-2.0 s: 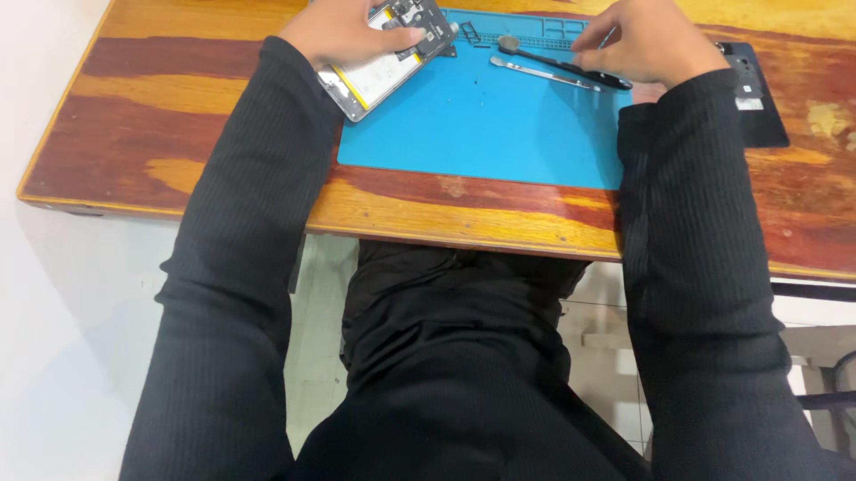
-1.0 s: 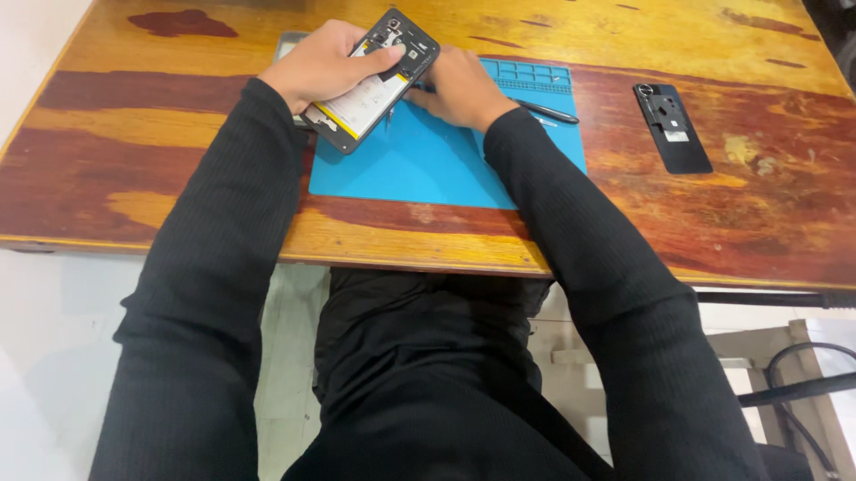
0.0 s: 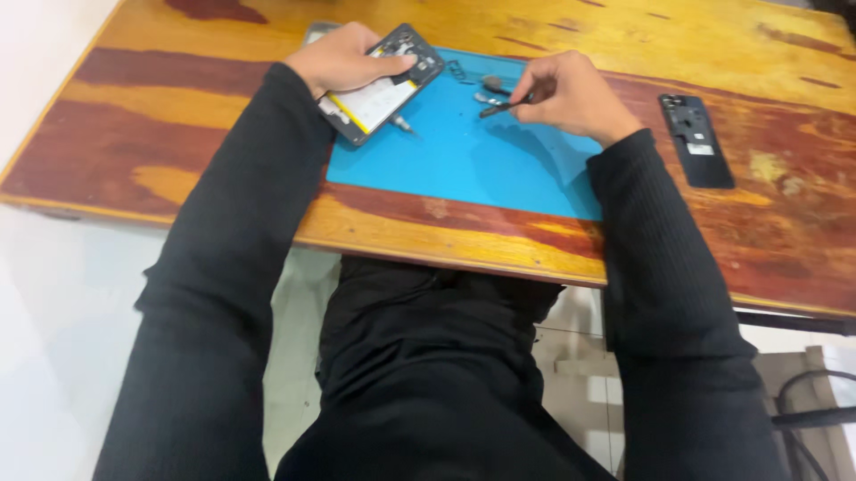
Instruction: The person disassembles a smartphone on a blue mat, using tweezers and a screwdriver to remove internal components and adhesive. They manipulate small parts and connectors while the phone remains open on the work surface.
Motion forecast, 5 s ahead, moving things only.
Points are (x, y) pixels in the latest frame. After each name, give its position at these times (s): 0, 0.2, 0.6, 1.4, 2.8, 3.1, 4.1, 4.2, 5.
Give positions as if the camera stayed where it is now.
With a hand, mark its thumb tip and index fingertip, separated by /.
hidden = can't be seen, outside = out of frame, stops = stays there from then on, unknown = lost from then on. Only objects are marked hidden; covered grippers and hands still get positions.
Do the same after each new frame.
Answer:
opened smartphone with exposed battery: (381, 84) (377, 86) (373, 86) (377, 97) (420, 115) (432, 118) (424, 119) (414, 127) (411, 137)
small black phone speaker module: (498, 108) (457, 107) (455, 122) (506, 125) (563, 105) (556, 87) hidden hidden hidden
flat metal pry tool: (490, 99) (490, 99) (490, 99) (490, 99) (490, 99) (490, 99) (543, 40) (549, 33) (516, 73)
left hand: (409, 63)/(391, 79) (408, 64)/(400, 74) (406, 71)/(392, 81) (408, 84)/(384, 87) (456, 106)/(440, 98) (466, 140)/(445, 105) (458, 110)/(465, 82) (456, 116)/(458, 102) (448, 131)/(440, 111)
right hand: (514, 110)/(516, 100) (476, 115)/(480, 108) (478, 129)/(476, 119) (537, 132)/(532, 118) (593, 113)/(587, 99) (579, 97)/(578, 81) (530, 103)/(534, 94) (537, 76)/(544, 72) (507, 84)/(516, 67)

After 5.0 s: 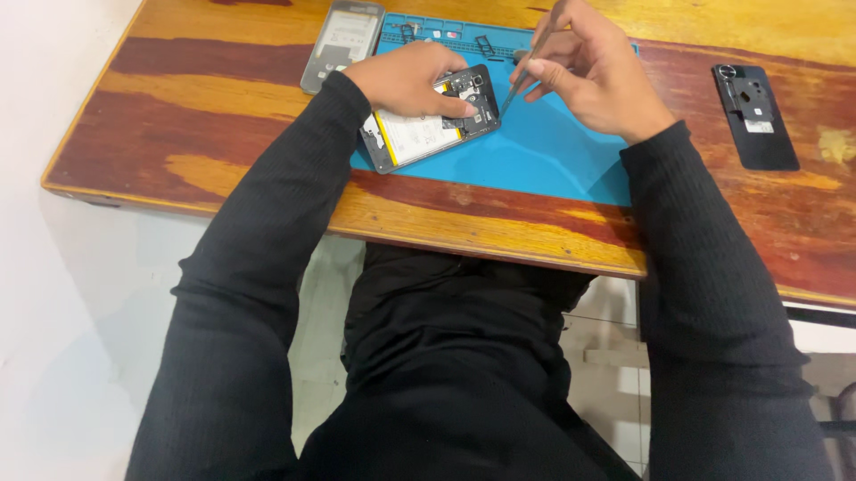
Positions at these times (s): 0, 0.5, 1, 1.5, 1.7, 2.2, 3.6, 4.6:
opened smartphone with exposed battery: (431, 122) (431, 119) (430, 118) (429, 119) (428, 118) (428, 120) (429, 116) outside
flat metal pry tool: (531, 56) (496, 72) (482, 62) (510, 63) (506, 61) (463, 67) (559, 44) (559, 109)
left hand: (469, 115)/(462, 94) (467, 113)/(458, 91) (468, 112)/(457, 93) (468, 110)/(456, 89) (467, 111)/(457, 89) (466, 113)/(456, 87) (470, 112)/(460, 94) outside
right hand: (532, 64)/(542, 45) (522, 68)/(542, 57) (521, 46)/(531, 23) (533, 37)/(539, 12) (522, 44)/(530, 19) (486, 74)/(487, 44) (551, 31)/(557, 23) (458, 105)/(472, 81)

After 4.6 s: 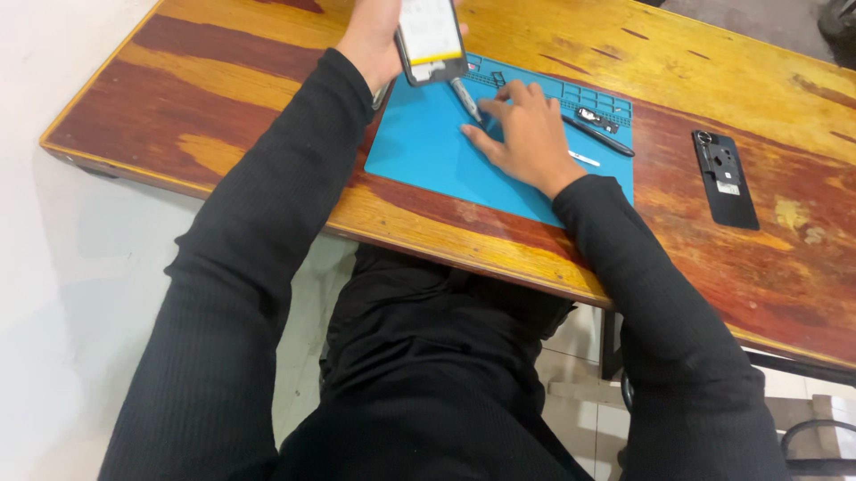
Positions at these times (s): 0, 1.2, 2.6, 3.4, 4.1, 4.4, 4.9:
opened smartphone with exposed battery: (428, 27) (461, 114) stops
silver precision screwdriver: (463, 96) (549, 115) (543, 117) (545, 111) (518, 111) (517, 109) (564, 120)
left hand: outside (494, 91)/(519, 94) (493, 91)/(515, 95) (495, 92)/(514, 96) (500, 85)/(510, 102) (500, 84)/(506, 108) (502, 83)/(513, 100)
right hand: (474, 127)/(488, 107) (540, 120)/(533, 105) (534, 120)/(550, 113) (530, 119)/(530, 97) (512, 119)/(516, 100) (512, 119)/(518, 98) (557, 133)/(558, 119)

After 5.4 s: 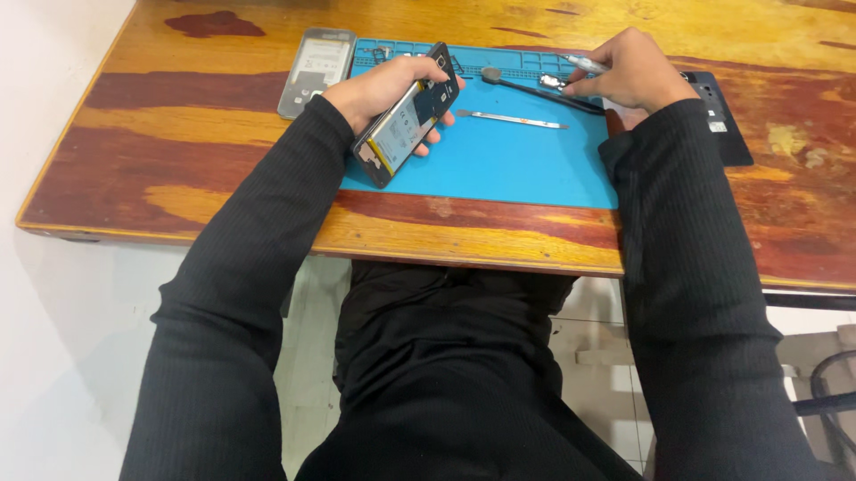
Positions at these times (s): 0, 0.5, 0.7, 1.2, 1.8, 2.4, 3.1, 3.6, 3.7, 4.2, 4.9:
opened smartphone with exposed battery: (407, 118) (407, 116) (404, 116) (406, 115) (390, 75) (379, 69) (399, 63) stops
silver precision screwdriver: (586, 64) (555, 60) (528, 74) (599, 56) (481, 105) (459, 132) stops
small black phone speaker module: (555, 83) (521, 84) (504, 99) (572, 83) (587, 86) stops
left hand: (443, 72)/(461, 87) (442, 73)/(461, 87) (442, 72)/(460, 86) (441, 70)/(459, 85) (384, 23)/(420, 27) (358, 9)/(383, 30) (389, 23)/(441, 36) (393, 22)/(440, 40) stops
right hand: (574, 94)/(578, 78) (537, 81)/(549, 78) (516, 90)/(533, 98) (583, 72)/(602, 75) (476, 111)/(484, 105) (448, 137)/(452, 131) (441, 141)/(459, 127) (444, 147)/(460, 124) (440, 137)/(459, 129) (449, 143)/(458, 113) (448, 144)/(460, 118)

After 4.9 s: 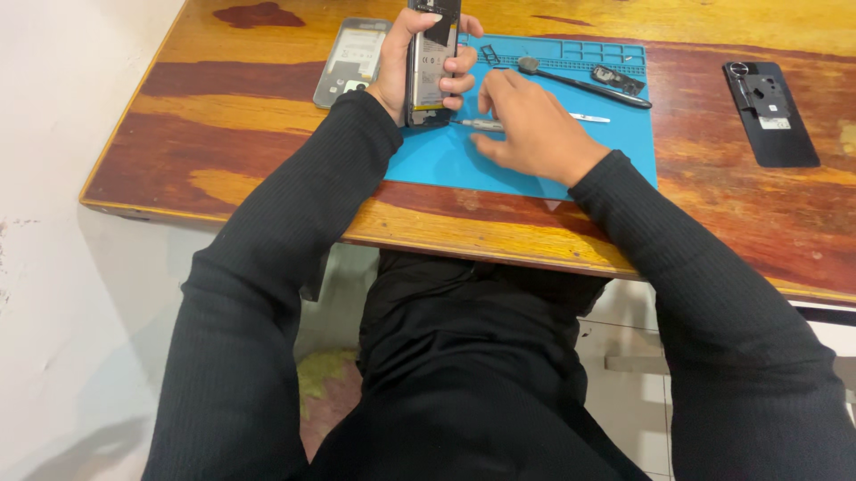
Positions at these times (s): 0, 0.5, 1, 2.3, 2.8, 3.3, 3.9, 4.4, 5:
left hand: (429, 15)/(476, 34) (430, 14)/(478, 32) (431, 13)/(478, 32) (442, 9)/(489, 28) (428, 15)/(477, 35) (436, 13)/(486, 31) (429, 18)/(479, 37) (431, 17)/(479, 37) (404, 39)/(497, 19)
right hand: (478, 138)/(492, 112) (473, 127)/(492, 119) (483, 137)/(495, 109) (482, 134)/(502, 127) (475, 145)/(492, 120) (481, 134)/(500, 126) (482, 145)/(497, 125) (473, 138)/(493, 131) (483, 143)/(494, 118)

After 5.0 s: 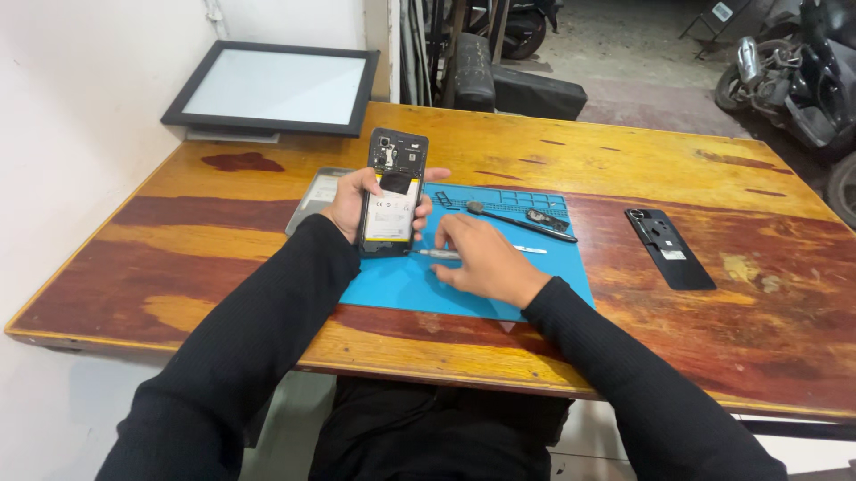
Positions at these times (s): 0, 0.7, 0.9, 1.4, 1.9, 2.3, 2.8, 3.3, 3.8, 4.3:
opened smartphone with exposed battery: (393, 192) (390, 196) (391, 195) (393, 197) (397, 196) (414, 210) stops
silver precision screwdriver: (444, 254) (445, 261) (446, 260) (458, 250) (507, 207) (472, 208) stops
left hand: (374, 188)/(444, 176) (371, 187)/(438, 171) (372, 187)/(438, 170) (355, 138)/(437, 176) (371, 137)/(443, 179) (411, 156)/(442, 211) stops
right hand: (437, 266)/(445, 247) (437, 271)/(445, 259) (437, 271)/(445, 261) (450, 259)/(455, 250) (497, 212)/(504, 205) (462, 210)/(464, 200) (460, 209)/(463, 197) (457, 208)/(459, 197) (455, 208)/(459, 197) (462, 205)/(464, 204)

